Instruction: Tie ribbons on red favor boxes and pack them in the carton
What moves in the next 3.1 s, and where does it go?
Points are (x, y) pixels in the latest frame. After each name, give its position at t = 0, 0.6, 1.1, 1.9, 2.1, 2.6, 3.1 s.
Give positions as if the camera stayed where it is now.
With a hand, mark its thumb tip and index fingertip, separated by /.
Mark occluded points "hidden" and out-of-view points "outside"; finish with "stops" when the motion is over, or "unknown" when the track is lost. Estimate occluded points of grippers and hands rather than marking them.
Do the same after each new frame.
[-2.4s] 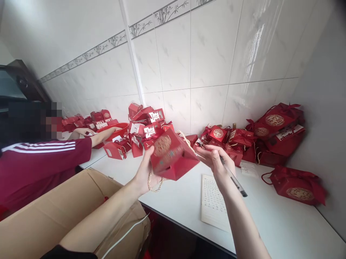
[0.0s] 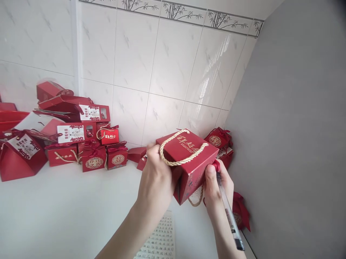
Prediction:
red favor box with gold rope handles and ribbon: (188, 163) (195, 164) (197, 163) (200, 162) (199, 162) (206, 165) (205, 156)
clear pen with black cap: (229, 209) (242, 199) (244, 200) (247, 201) (249, 203) (254, 207) (244, 207)
left hand: (177, 160)/(169, 148) (181, 163)/(177, 137) (182, 165)/(179, 130) (182, 165)/(181, 132) (183, 159)/(178, 128) (187, 162)/(175, 127) (203, 188)/(181, 134)
right hand: (209, 163)/(204, 167) (215, 159)/(209, 165) (219, 157)/(210, 162) (223, 156)/(213, 157) (223, 157)/(213, 158) (224, 157)/(214, 162) (214, 179)/(233, 167)

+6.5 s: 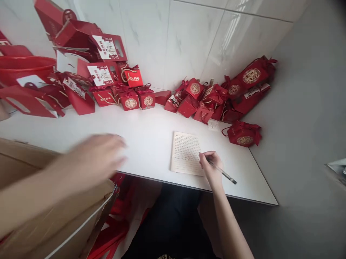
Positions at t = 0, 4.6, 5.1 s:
small red favor box with gold emblem and bow: (130, 100) outside hidden

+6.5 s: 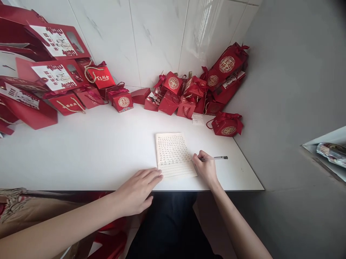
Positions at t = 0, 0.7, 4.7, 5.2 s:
clear pen with black cap: (215, 158) (215, 157) hidden (223, 173)

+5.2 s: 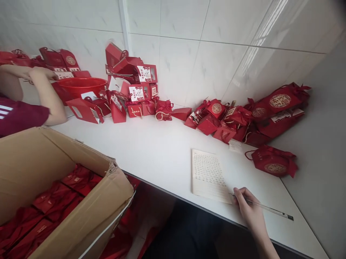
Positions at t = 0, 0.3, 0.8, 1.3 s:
clear pen with black cap: (268, 209) (269, 209) (284, 216) (247, 193)
right hand: (234, 188)/(239, 202) (236, 188)/(240, 202) (254, 187)/(255, 200) (222, 174)/(227, 185)

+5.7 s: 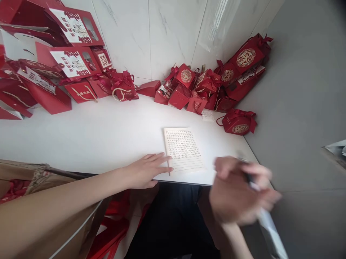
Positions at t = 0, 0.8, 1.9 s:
clear pen with black cap: (265, 216) (191, 174) (198, 161)
right hand: (248, 177)/(216, 162) (173, 155)/(176, 159) (178, 156)/(187, 163)

